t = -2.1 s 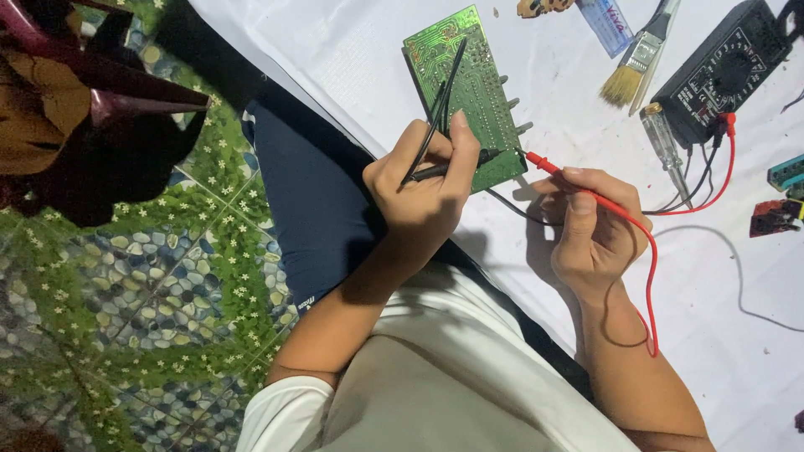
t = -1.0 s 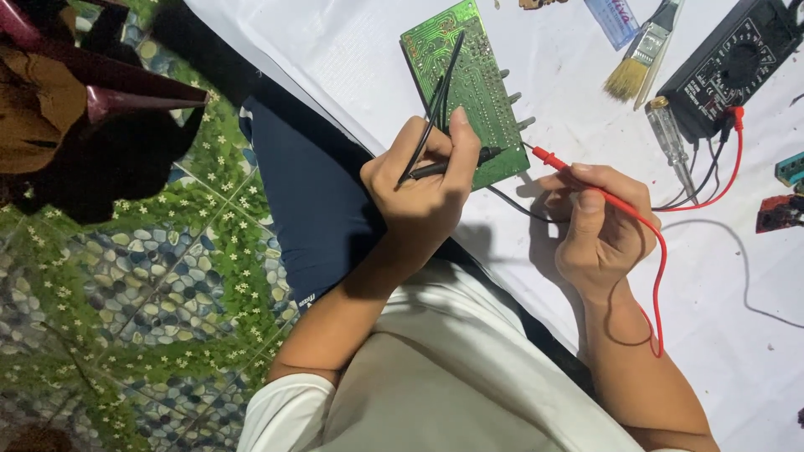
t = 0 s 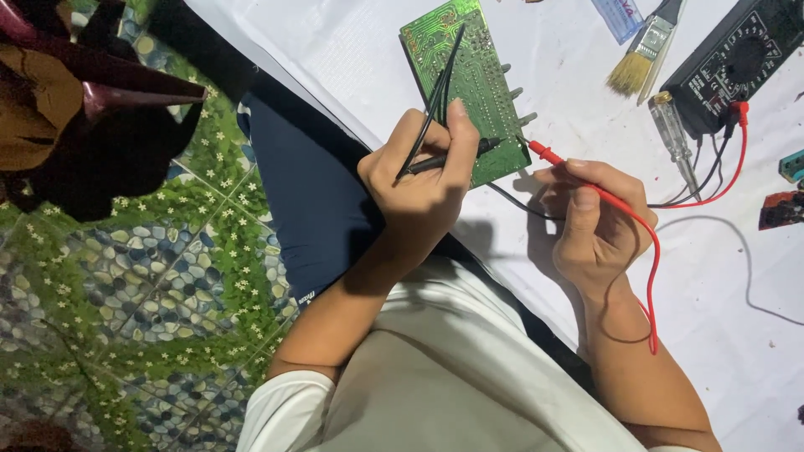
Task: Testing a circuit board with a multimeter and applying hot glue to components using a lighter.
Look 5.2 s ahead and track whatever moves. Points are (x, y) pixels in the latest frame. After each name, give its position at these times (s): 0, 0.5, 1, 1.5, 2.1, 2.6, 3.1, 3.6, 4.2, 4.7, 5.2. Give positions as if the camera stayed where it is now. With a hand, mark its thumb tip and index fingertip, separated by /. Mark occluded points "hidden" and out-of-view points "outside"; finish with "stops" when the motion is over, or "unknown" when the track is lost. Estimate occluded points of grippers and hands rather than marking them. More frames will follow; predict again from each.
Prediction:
red multimeter probe: (573, 173) (571, 172) (572, 168) (568, 168) (569, 167) (566, 163) stops
right hand: (586, 191)/(569, 172) (581, 189)/(567, 170) (581, 189)/(567, 169) (580, 187)/(565, 169) (580, 183)/(579, 161) (572, 181)/(574, 155) stops

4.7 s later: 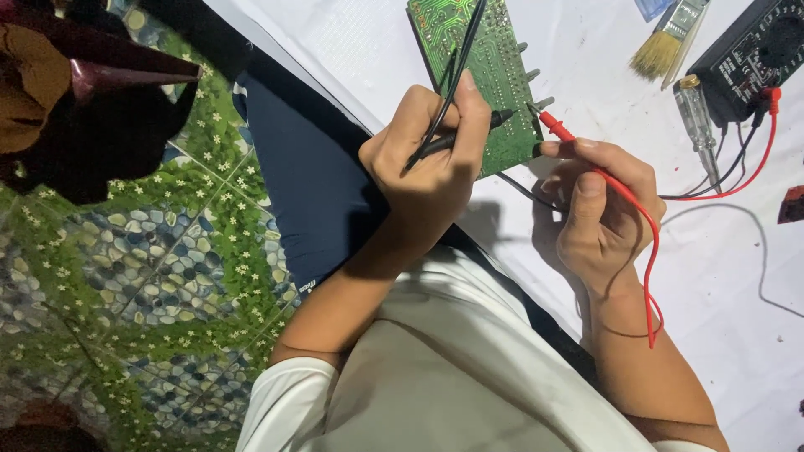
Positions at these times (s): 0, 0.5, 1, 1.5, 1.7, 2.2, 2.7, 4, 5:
red multimeter probe: (580, 151) (581, 151) (585, 143) (585, 144) (584, 145) (583, 145) (581, 142) (582, 138) (581, 133)
black multimeter probe: (461, 134) (462, 135) (459, 124) (458, 126) (459, 128) (461, 127) (462, 123) (450, 119) (455, 120)
left hand: (469, 88)/(455, 141) (470, 89)/(456, 145) (469, 82)/(451, 137) (466, 80)/(451, 134) (467, 80)/(452, 136) (469, 79)/(458, 135) (471, 78)/(455, 133) (460, 74)/(446, 127) (461, 73)/(446, 128)
right hand: (586, 173)/(588, 147) (588, 173)/(590, 147) (592, 167)/(590, 139) (593, 167)/(592, 139) (593, 168)/(591, 140) (588, 171)/(593, 141) (586, 168)/(590, 137) (583, 164)/(589, 134) (586, 161)/(591, 127)

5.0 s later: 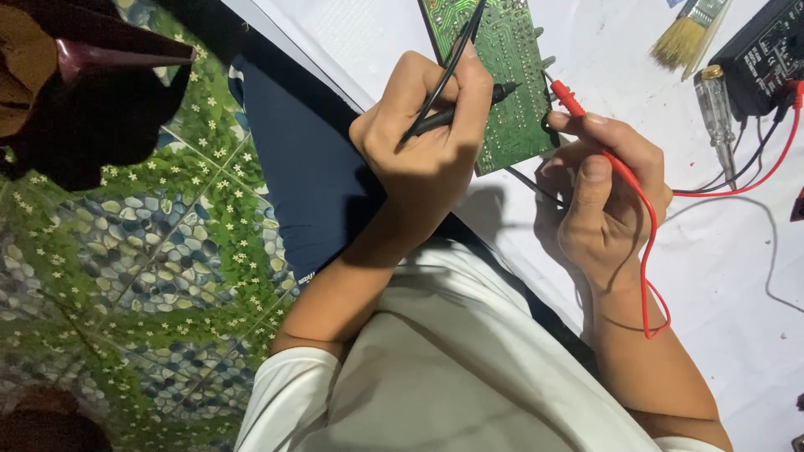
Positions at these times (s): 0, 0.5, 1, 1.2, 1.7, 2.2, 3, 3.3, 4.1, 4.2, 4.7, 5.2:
red multimeter probe: (588, 127) (584, 130) (582, 130) (580, 129) (580, 124) (580, 125) (573, 130) (572, 132) (576, 132) (578, 135) (563, 139) (617, 126)
black multimeter probe: (461, 109) (459, 109) (459, 107) (458, 106) (459, 104) (459, 103) (461, 97) (461, 98) (457, 106) (455, 107) (370, 149) (344, 192)
green circuit board: (494, 59) (494, 59) (494, 59) (494, 59) (494, 59) (494, 59) (494, 59) (494, 59) (494, 59) (494, 59) (482, 80) (508, 72)
left hand: (468, 60)/(452, 118) (463, 58)/(450, 110) (466, 58)/(453, 110) (465, 58)/(451, 110) (467, 58)/(451, 113) (468, 59)/(451, 110) (471, 52)/(453, 106) (473, 54)/(453, 106) (466, 59)/(451, 111) (464, 58)/(449, 113) (377, 96)/(373, 134) (350, 147)/(349, 184)
right hand: (593, 155)/(598, 121) (588, 159)/(591, 125) (585, 157)/(587, 124) (587, 157)/(591, 125) (587, 155)/(590, 119) (587, 155)/(591, 119) (582, 160)/(584, 128) (581, 158)/(582, 126) (583, 159)/(587, 126) (583, 162)/(587, 128) (532, 164)/(554, 132) (569, 151)/(610, 118)

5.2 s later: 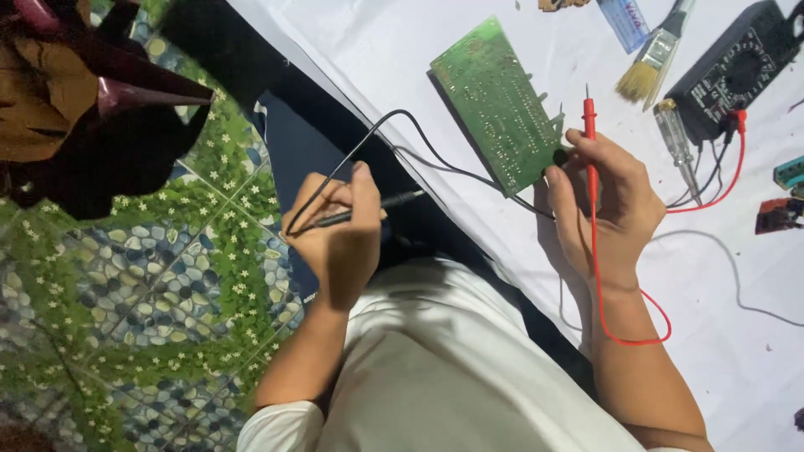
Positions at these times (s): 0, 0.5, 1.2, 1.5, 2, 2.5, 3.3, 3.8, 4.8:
red multimeter probe: (590, 151) (599, 170) (724, 236) (688, 228) (708, 220) (757, 195) (755, 168) stops
black multimeter probe: (358, 211) (445, 252) (513, 233) (534, 219) (540, 215) (530, 206) (508, 220) (483, 232) (707, 237)
left hand: (364, 172)/(362, 204) (521, 224)/(477, 273) (580, 197)/(561, 231) (594, 191)/(562, 218) (598, 190)/(589, 220) (569, 180)/(572, 210) (519, 177)/(522, 231) (540, 213)/(519, 235) (517, 212)/(496, 225)
right hand: (554, 174)/(586, 145) (539, 191)/(568, 159) (644, 240)/(628, 233) (577, 236)/(603, 220) (620, 216)/(643, 200) (785, 213)/(739, 203) (565, 234)/(580, 205) (531, 251)/(527, 231) (761, 255)/(776, 227)

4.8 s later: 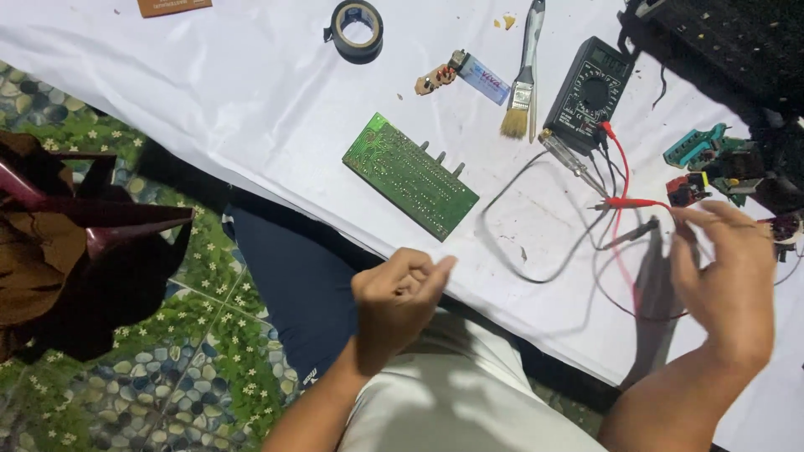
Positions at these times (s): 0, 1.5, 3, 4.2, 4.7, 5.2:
blue lighter: (481, 77) (481, 77) (570, 47) (469, 220) (453, 209) (452, 245)
translucent hot glue stick: (533, 104) (533, 104) (533, 104) (373, 226) (360, 218) (362, 226)
left hand: (444, 261)/(430, 277) (296, 274)/(310, 295) (301, 271)/(309, 292) (287, 249)/(321, 260) (250, 238)/(297, 243) (281, 225)/(309, 226)
right hand: (679, 239)/(678, 213) (574, 90)/(593, 79) (547, 72)/(549, 55) (417, 225)/(417, 179) (408, 213)/(404, 174) (391, 237)/(380, 235)

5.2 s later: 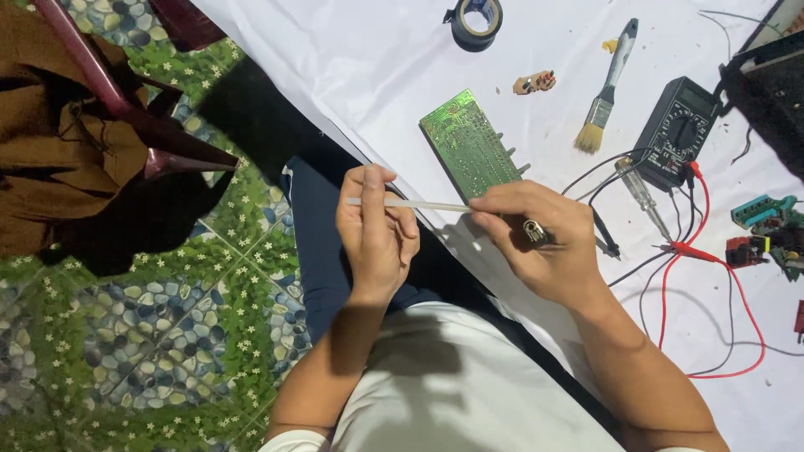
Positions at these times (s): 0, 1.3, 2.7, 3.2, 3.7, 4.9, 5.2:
blue lighter: (536, 232) (524, 170) (529, 172) (523, 174) stops
translucent hot glue stick: (410, 205) (402, 164) (408, 159) (409, 155) (413, 156) stops
left hand: (367, 175)/(388, 184) (356, 133)/(392, 161) (366, 125)/(401, 154) (371, 120)/(403, 151) (375, 122)/(401, 151) (386, 115)/(409, 144) (385, 115)/(409, 144)
right hand: (474, 212)/(468, 206) (510, 172)/(510, 128) (505, 168)/(495, 145) (499, 170)/(500, 146) (503, 175)/(510, 156) stops

